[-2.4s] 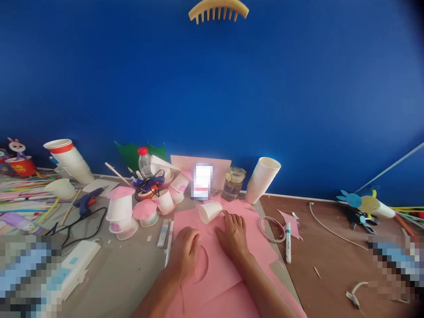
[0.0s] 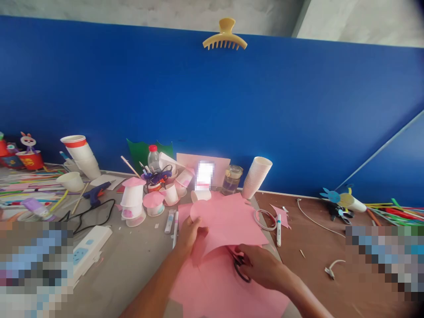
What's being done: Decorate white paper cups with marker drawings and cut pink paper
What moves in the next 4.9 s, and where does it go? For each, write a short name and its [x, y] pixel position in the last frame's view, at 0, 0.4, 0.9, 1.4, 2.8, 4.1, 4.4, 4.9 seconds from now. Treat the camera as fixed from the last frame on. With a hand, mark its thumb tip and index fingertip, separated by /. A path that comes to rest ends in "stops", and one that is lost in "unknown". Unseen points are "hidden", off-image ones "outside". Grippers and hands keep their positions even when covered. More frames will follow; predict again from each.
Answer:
pink paper circle: [201, 215] [202, 215] [199, 213] hidden [199, 211] hidden [197, 209] [187, 206]
black-handled scissors: [238, 263] [268, 305] [221, 220] [222, 222] [216, 234] [215, 235] [215, 234] [219, 227]
right hand: [248, 267]/[238, 259] [286, 317]/[262, 292] [224, 231]/[216, 218] [219, 225]/[216, 222] [214, 240]/[212, 234] [213, 240]/[210, 233] [214, 240]/[209, 234] [217, 230]/[213, 225]

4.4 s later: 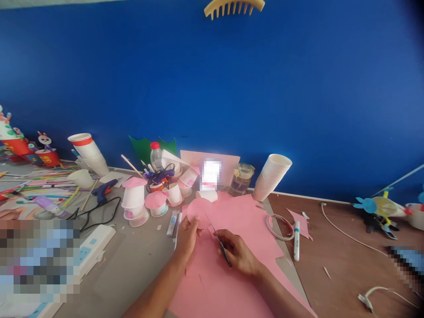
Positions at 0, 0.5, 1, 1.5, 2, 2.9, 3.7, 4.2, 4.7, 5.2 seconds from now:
pink paper circle: [200, 213] [189, 209] [206, 217] [211, 222] [212, 221] [203, 213] stops
black-handled scissors: [220, 242] [224, 234] [231, 230] [231, 229] [230, 229] [224, 236] [220, 242] stops
left hand: [200, 215]/[198, 226] [188, 211]/[190, 220] [204, 219]/[204, 229] [211, 224]/[209, 234] [214, 226]/[210, 237] [200, 216]/[203, 226] stops
right hand: [218, 249]/[214, 240] [222, 239]/[218, 231] [230, 231]/[225, 225] [230, 230]/[225, 225] [228, 231]/[224, 226] [222, 241]/[218, 234] [217, 250]/[214, 244] stops

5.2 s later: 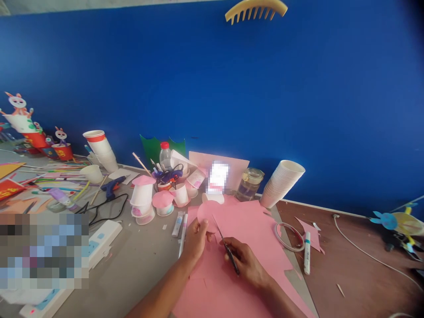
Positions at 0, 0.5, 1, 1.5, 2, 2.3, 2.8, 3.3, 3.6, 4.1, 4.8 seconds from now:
pink paper circle: [211, 216] [210, 216] [210, 216] [211, 216] [210, 216] [210, 217] [210, 216] [210, 216] [210, 215] [209, 215] [200, 212]
left hand: [207, 218]/[209, 230] [207, 218]/[209, 230] [206, 218]/[207, 230] [206, 218]/[209, 230] [206, 218]/[207, 230] [207, 217]/[208, 229] [207, 217]/[207, 229] [207, 218]/[208, 229] [206, 217]/[206, 228] [205, 217]/[206, 228] [199, 213]/[202, 224]

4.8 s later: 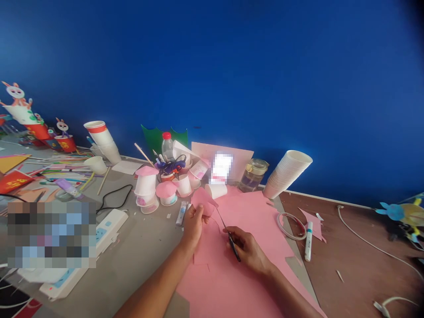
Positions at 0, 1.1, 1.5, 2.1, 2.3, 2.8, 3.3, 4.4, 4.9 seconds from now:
pink paper circle: [203, 202] [218, 208] [224, 215] [234, 225] [236, 224] [239, 223] stops
black-handled scissors: [229, 235] [236, 226] [242, 236] stops
white and blue glue stick: [182, 214] [182, 214] [182, 214] [182, 214] [182, 214] [189, 212] [198, 210] [235, 229] [238, 228]
left hand: [202, 203]/[205, 213] [215, 213]/[214, 220] [221, 217]/[219, 224] [219, 218]/[219, 219] [201, 208]/[204, 207] [184, 209]/[183, 199] [200, 203]/[201, 199] [237, 236]/[234, 234] [232, 229]/[231, 242]
right hand: [228, 242]/[222, 235] [240, 227]/[240, 216] [246, 223]/[242, 219] [243, 223]/[244, 213] [245, 223]/[246, 212] [247, 223]/[245, 210] [245, 221]/[244, 209] [245, 221]/[244, 225] [248, 220]/[243, 225]

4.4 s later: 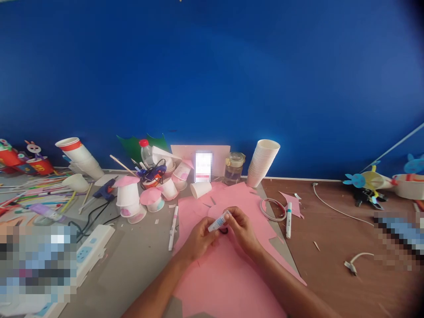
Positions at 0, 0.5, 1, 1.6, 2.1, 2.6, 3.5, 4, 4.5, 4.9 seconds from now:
white and blue glue stick: [218, 223] [220, 221] [222, 222] [217, 226] [216, 226] [215, 227] [207, 219] stops
left hand: [220, 228]/[219, 227] [215, 223]/[217, 236] [218, 228]/[220, 228] [213, 222]/[219, 238] [217, 229]/[221, 230] [217, 228]/[220, 225] [211, 224]/[210, 220] [212, 224]/[211, 224] [211, 222]/[208, 219] [211, 224]/[209, 220]
right hand: [226, 213]/[226, 217] [228, 212]/[225, 218] [227, 212]/[226, 218] [226, 211]/[223, 222] [236, 204]/[235, 204] [240, 209]/[237, 202] [215, 228]/[217, 231] [215, 226]/[214, 234] [219, 224]/[215, 226] [215, 225]/[215, 229]

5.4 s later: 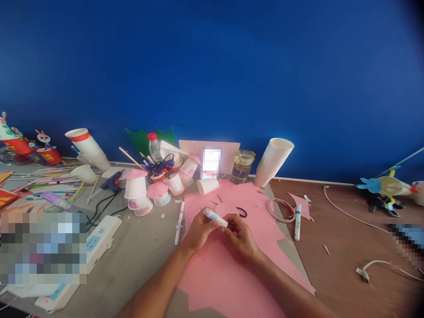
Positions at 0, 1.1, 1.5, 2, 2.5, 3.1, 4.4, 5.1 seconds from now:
white and blue glue stick: [215, 217] [217, 218] [220, 221] [221, 228] [224, 231] [217, 220] stops
left hand: [220, 221]/[216, 218] [222, 220]/[220, 222] [224, 223]/[222, 222] [225, 229]/[226, 231] [222, 231]/[229, 230] [223, 223]/[221, 223] [222, 220]/[218, 221] [221, 221]/[217, 219]
right hand: [221, 226]/[223, 224] [226, 216]/[222, 230] [228, 212]/[225, 230] [225, 215]/[227, 238] [223, 224]/[222, 229] [226, 213]/[224, 234] [221, 225]/[225, 227] [221, 227]/[220, 225]

